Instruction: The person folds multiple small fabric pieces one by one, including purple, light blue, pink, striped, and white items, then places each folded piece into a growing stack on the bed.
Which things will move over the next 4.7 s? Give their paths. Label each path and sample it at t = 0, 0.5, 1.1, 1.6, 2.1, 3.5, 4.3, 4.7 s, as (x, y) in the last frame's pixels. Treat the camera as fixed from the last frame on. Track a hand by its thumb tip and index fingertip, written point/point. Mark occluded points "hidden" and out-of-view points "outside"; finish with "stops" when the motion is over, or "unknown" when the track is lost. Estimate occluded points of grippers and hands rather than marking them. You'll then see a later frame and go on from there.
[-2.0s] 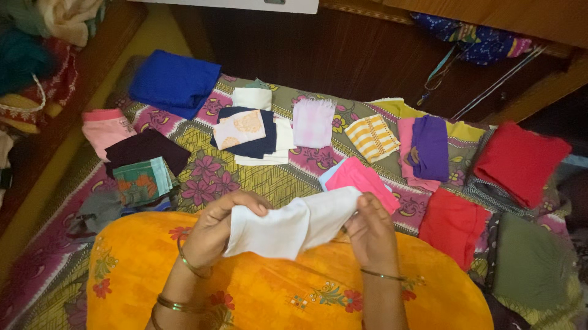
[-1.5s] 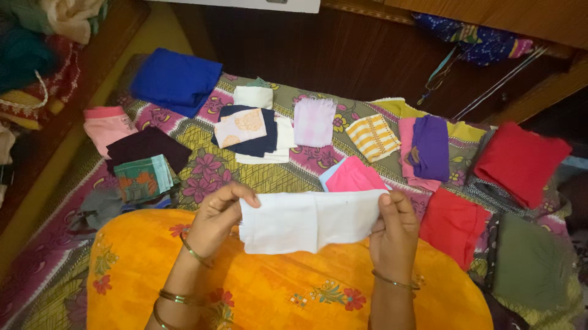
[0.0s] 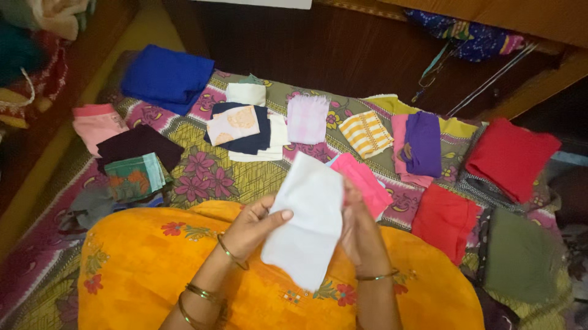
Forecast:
pale blue-white handkerchief: (306, 220) (306, 225) (305, 202) (283, 208) (298, 198) (355, 169) (287, 164) (287, 164)
left hand: (289, 219)/(297, 205) (287, 214)/(268, 165) (276, 215)/(289, 199) (266, 192)/(262, 183) (276, 198)/(270, 191) (261, 180)/(256, 165) (274, 182)/(274, 175) (277, 186)/(278, 180)
right hand: (356, 192)/(341, 173) (320, 215)/(318, 192) (321, 217)/(322, 203) (305, 214)/(307, 183) (323, 195)/(319, 180) (348, 193)/(358, 174) (324, 136)/(330, 126) (321, 132)/(327, 125)

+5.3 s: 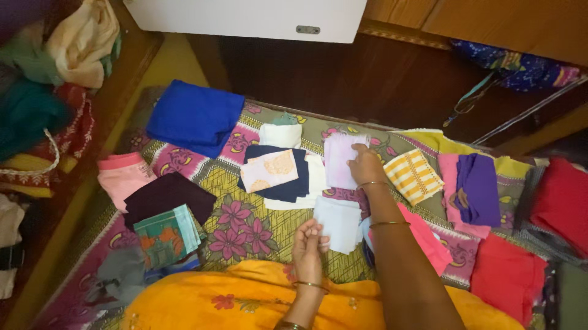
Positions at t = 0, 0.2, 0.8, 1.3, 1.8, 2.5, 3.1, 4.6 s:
light pink checked fringed cloth: (344, 160) (344, 160) (344, 160) (346, 160) (475, 66) outside outside outside
left hand: (314, 231)/(314, 222) (316, 231)/(314, 221) (317, 232)/(317, 222) (320, 229)/(319, 221) (311, 225)/(311, 214) outside/(337, 295) (207, 308)/(202, 292) outside
right hand: (348, 161)/(352, 146) (349, 164)/(353, 158) (359, 155)/(364, 149) (357, 157)/(362, 156) (533, 68)/(541, 53) (356, 316)/(359, 305) outside outside/(286, 328)

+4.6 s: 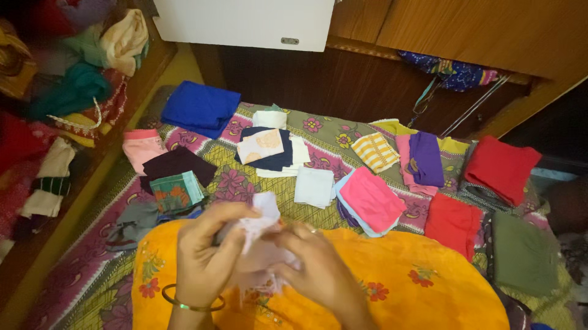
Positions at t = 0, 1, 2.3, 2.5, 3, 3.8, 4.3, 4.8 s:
light pink checked fringed cloth: (260, 246) (264, 215) (238, 254) (237, 250) (274, 231) (307, 238) (332, 198) (240, 263)
left hand: (239, 230)/(248, 215) (92, 177)/(75, 171) (110, 221)/(120, 213) (143, 210)/(132, 194) (251, 247)/(281, 219) (287, 251)/(315, 239) (248, 165)/(232, 163) outside
right hand: (276, 270)/(270, 238) (405, 221)/(403, 199) outside outside (313, 230)/(308, 223) (355, 226)/(358, 221) (418, 162)/(424, 162) (350, 262)/(353, 260)

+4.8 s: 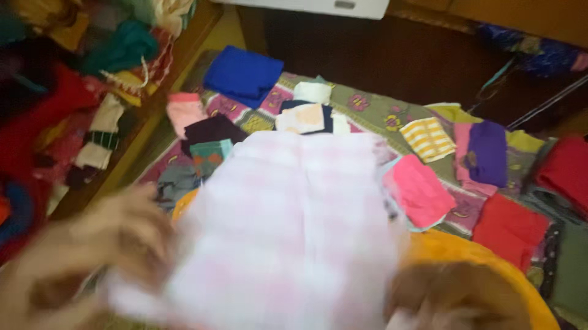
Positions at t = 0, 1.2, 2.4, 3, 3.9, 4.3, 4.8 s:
light pink checked fringed cloth: (285, 234) (283, 236) (285, 238) (279, 244) (278, 256) (307, 239) (343, 137)
left hand: (134, 287)/(149, 278) (220, 213)/(220, 192) (268, 212)/(262, 189) (322, 213)/(327, 207) (316, 250)/(312, 239) (265, 237)/(253, 229) (157, 96)/(157, 68)
right hand: (399, 251)/(401, 250) (341, 221)/(348, 207) (350, 228)/(352, 212) (353, 239)/(351, 231) (332, 261)/(333, 254) (414, 226)/(420, 220) (581, 191)/(585, 188)

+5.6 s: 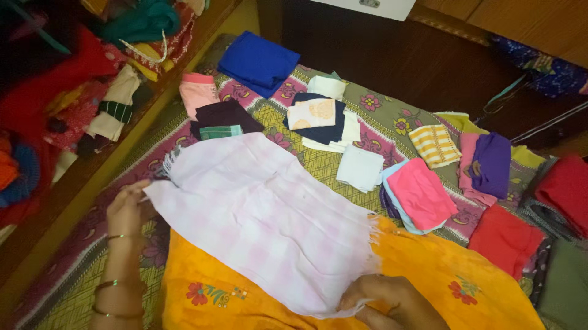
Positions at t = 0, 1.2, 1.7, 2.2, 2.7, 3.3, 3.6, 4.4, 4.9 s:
light pink checked fringed cloth: (271, 220) (324, 199) (346, 199) (386, 148) (296, 200) (276, 229) (274, 224) (264, 222) (269, 224)
left hand: (139, 189)/(148, 185) (355, 234)/(385, 218) (324, 227)/(339, 221) (301, 105)/(276, 97) (184, 194)/(186, 172) (204, 198)/(214, 194) (220, 199)/(215, 177) (251, 240)/(248, 204) (221, 210)/(197, 181)
right hand: (358, 310)/(348, 311) (376, 232)/(387, 214) (416, 207)/(413, 199) (557, 119)/(552, 113) (422, 244)/(419, 221) (355, 215)/(348, 207) (328, 190)/(326, 182) (262, 243)/(266, 206) (338, 237)/(350, 215)

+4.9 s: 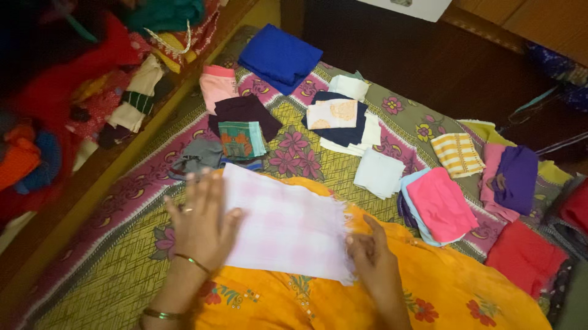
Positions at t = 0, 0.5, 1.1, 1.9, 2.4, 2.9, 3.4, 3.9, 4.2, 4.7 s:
light pink checked fringed cloth: (283, 225) (278, 225) (243, 217) (244, 230) (251, 220) (313, 198) (431, 207) outside (475, 168) (473, 171)
left hand: (237, 207)/(215, 176) (281, 232)/(276, 201) (216, 241)/(225, 230) (219, 248)/(206, 237) (235, 227)/(226, 197) (278, 210)/(294, 183) (386, 176)/(376, 133) (384, 179)/(389, 152) (385, 192)/(395, 175) (371, 191)/(374, 166)
right hand: (352, 243)/(365, 221) (331, 226)/(350, 199) (266, 231)/(270, 200) (268, 274)/(263, 254) (284, 227)/(293, 190) (340, 225)/(343, 200) (483, 214)/(494, 203) outside (476, 195)/(471, 183) (493, 209)/(473, 191)

